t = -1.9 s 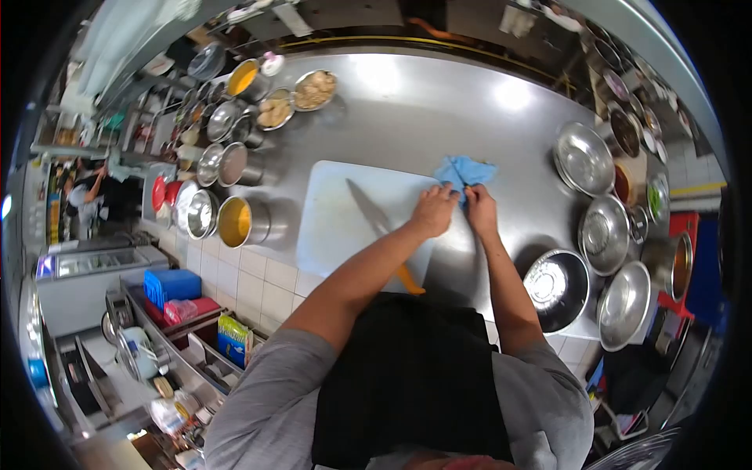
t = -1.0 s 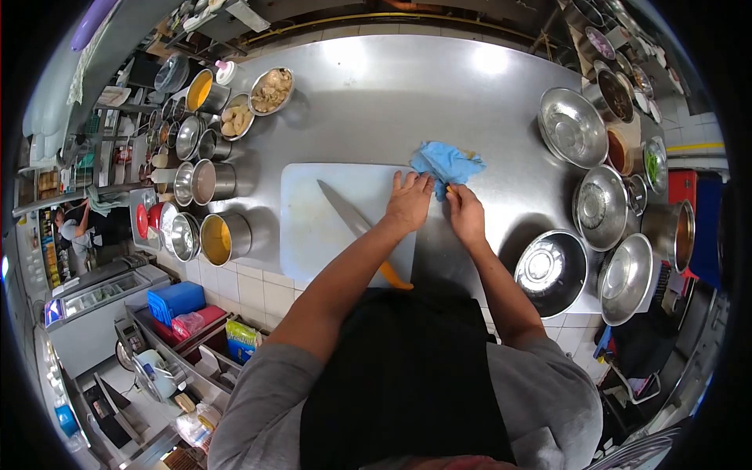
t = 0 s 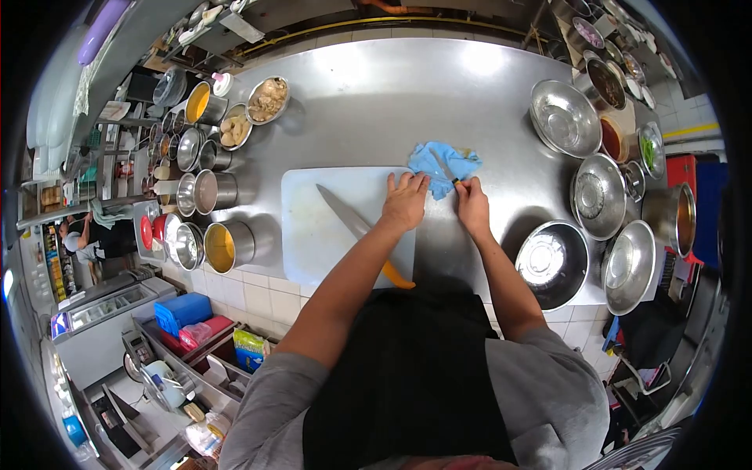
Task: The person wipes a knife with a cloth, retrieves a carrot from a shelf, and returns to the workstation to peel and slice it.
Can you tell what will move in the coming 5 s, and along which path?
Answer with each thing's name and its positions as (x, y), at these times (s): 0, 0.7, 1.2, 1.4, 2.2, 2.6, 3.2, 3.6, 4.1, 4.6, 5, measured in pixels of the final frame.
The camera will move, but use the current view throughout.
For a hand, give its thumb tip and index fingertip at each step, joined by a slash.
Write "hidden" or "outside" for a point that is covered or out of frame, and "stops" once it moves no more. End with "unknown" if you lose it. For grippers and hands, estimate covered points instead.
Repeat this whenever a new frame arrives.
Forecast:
small knife with yellow handle: (451, 175) (460, 178) (326, 252) (280, 351) (260, 395) (238, 387) (267, 338) (295, 322) stops
left hand: (419, 205)/(425, 178) (376, 268)/(374, 247) (314, 341)/(306, 331) (270, 369)/(249, 376) (259, 401)/(262, 397) (249, 392)/(253, 392) (308, 388)/(310, 385) (320, 383)/(320, 384) (328, 389)/(332, 389) stops
right hand: (459, 185)/(465, 186) (469, 194)/(471, 187) (349, 266)/(342, 258) (288, 346)/(280, 342) (260, 391)/(253, 387) (237, 383)/(233, 381) (265, 337)/(267, 333) (293, 322)/(295, 319) stops

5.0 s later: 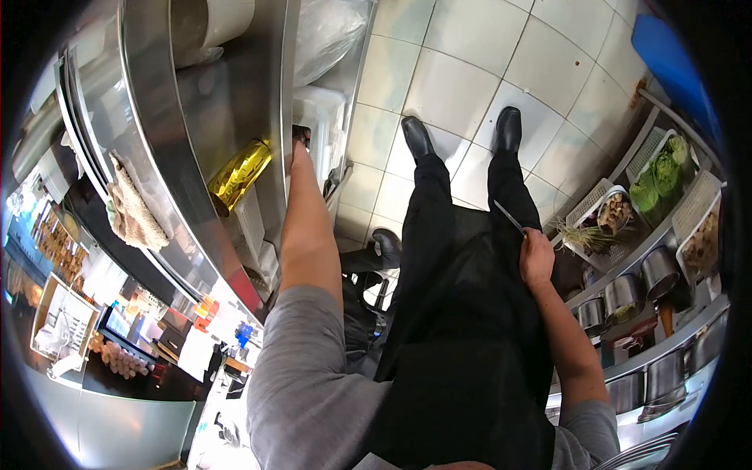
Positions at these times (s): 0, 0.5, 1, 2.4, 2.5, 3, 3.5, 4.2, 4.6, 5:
small knife with yellow handle: (512, 221) (513, 222) (508, 223) outside outside outside outside (462, 271) (383, 184) hidden
yellow knife sheath: hidden hidden (302, 129) (231, 377) (231, 367) (234, 363) (297, 425) (425, 256) (356, 186) hidden
left hand: (285, 134)/(279, 138) (289, 125)/(285, 133) (308, 136)/(301, 132) (203, 379)/(211, 370) (200, 371)/(208, 355) (203, 371)/(208, 344) (281, 434)/(310, 427) (236, 281)/(200, 264) (256, 283)/(200, 263) (252, 287)/(200, 266)
right hand: (527, 238)/(526, 230) (527, 240)/(525, 232) (522, 238)/(521, 231) outside outside outside (400, 462)/outside (459, 282)/(458, 264) (378, 193)/(377, 185) (312, 158)/(310, 150)

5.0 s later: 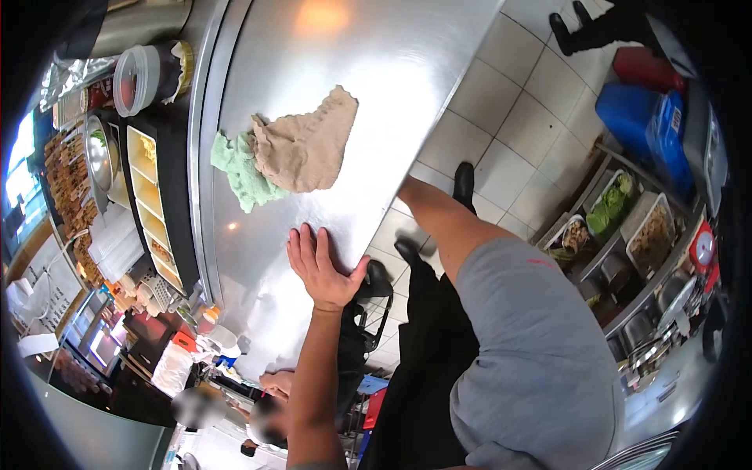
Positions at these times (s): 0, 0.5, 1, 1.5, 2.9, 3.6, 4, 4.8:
left hand: (366, 254)/(320, 229) (365, 256)/(321, 230) (362, 252)/(320, 228) (358, 244)/(320, 214) (502, 291)/(509, 277) (471, 411)/(473, 411) (468, 398)/(469, 409) (469, 402)/(473, 412)
right hand: (364, 177)/(360, 171) (364, 182)/(359, 175) (507, 217)/(506, 214) (422, 252)/(416, 239) (422, 333)/(418, 327) (400, 349)/(393, 345) (428, 323)/(428, 319) (472, 329)/(473, 327)

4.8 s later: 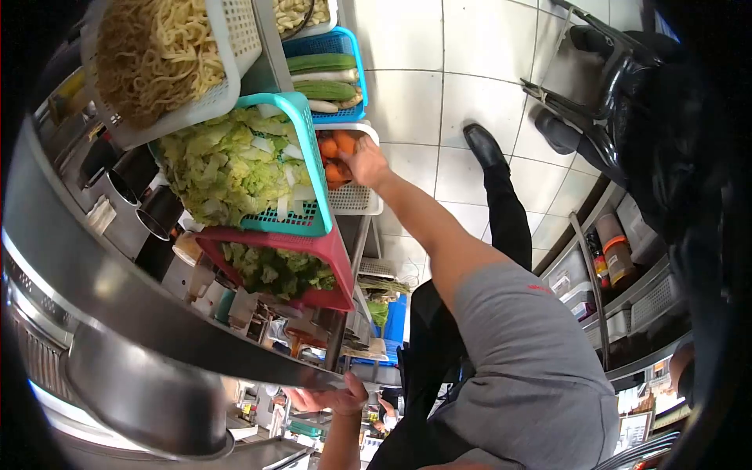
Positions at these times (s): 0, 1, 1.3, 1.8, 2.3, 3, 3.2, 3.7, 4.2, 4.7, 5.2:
large chef's knife with yellow handle: (293, 385) (293, 385) (294, 385) (301, 387) (304, 392) (322, 402) (321, 404) (309, 367) (283, 390) (287, 401) (308, 435)
carrot: (347, 143) (389, 439) (329, 407) (321, 388) (314, 399) (314, 394) (314, 391) (311, 394) (308, 409) (320, 401) (288, 432)
left hand: (347, 379)/(293, 389) (416, 449)/(378, 449) (339, 409)/(322, 405) (331, 388)/(311, 387) (319, 398)/(304, 399) (316, 391)/(303, 395) (318, 388)/(303, 393) (319, 391)/(301, 396) (321, 410)/(305, 412) (319, 406)/(319, 395) (283, 434)/(283, 429)
right hand: (351, 160)/(344, 151) (385, 440)/(381, 421) (331, 417)/(316, 410) (335, 416)/(317, 406) (321, 419)/(318, 415) (339, 426)/(335, 424) (338, 428)/(336, 426) (324, 392)/(321, 387) (311, 420)/(308, 417) (313, 435)/(301, 428) (316, 462)/(290, 459)

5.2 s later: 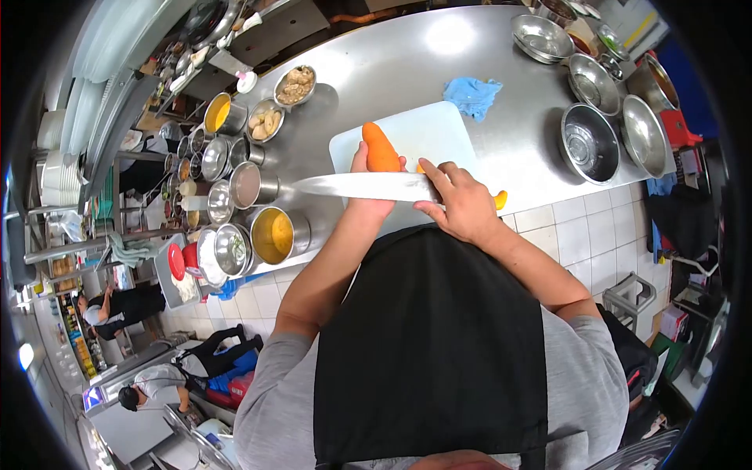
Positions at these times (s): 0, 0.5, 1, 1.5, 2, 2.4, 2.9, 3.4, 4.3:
large chef's knife with yellow handle: (397, 187) (375, 196) (370, 201) (371, 203) (371, 193) (375, 195) (377, 195) (372, 189) (380, 194)
left hand: (360, 142)/(381, 146) (361, 139)/(389, 146) (361, 144)/(387, 148) (363, 148)/(393, 151) (359, 145)/(387, 146) (360, 143)/(387, 144) (364, 145)/(391, 146) (364, 152)/(393, 149) (362, 160)/(390, 154)
right hand: (420, 205)/(426, 161) (397, 216)/(406, 164) (400, 221)/(404, 170) (398, 220)/(405, 165) (399, 211)/(407, 157) (403, 215)/(411, 162) (403, 214)/(411, 162) (401, 211)/(409, 157) (408, 215)/(418, 162)

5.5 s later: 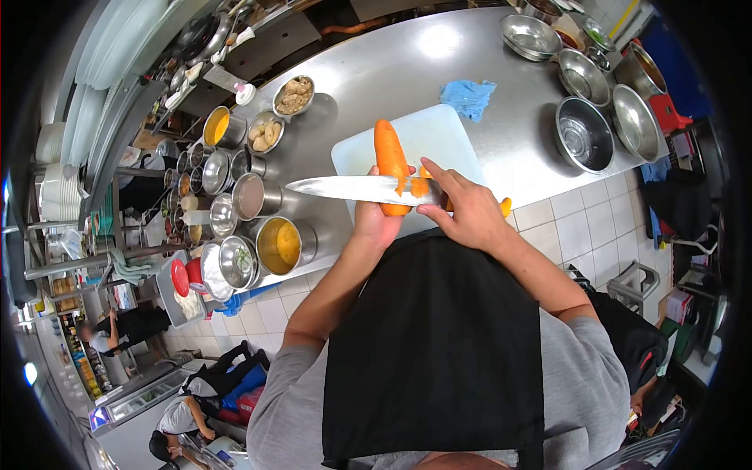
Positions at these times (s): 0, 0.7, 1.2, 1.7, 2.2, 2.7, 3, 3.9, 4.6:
large chef's knife with yellow handle: (394, 190) (390, 182) (392, 171) (382, 157) (379, 121) (397, 199) (401, 196) (385, 197) hidden
carrot: (392, 167) (398, 170) (402, 174) (409, 181) (402, 178) (369, 157) (375, 154) (398, 158) (393, 152)
left hand: (369, 168)/(397, 160) (376, 174)/(398, 166) (380, 173)/(410, 166) (389, 177)/(418, 171) (383, 172)/(413, 166) (347, 148)/(376, 145) (352, 147)/(377, 144) (376, 153)/(403, 150) (369, 152)/(396, 149)
right hand: (421, 211)/(428, 161) (418, 201)/(425, 153) (418, 193)/(427, 146) (412, 178)/(417, 131) (411, 145)/(410, 125) (426, 218)/(429, 171) (431, 215)/(436, 167) (414, 215)/(417, 162) unknown

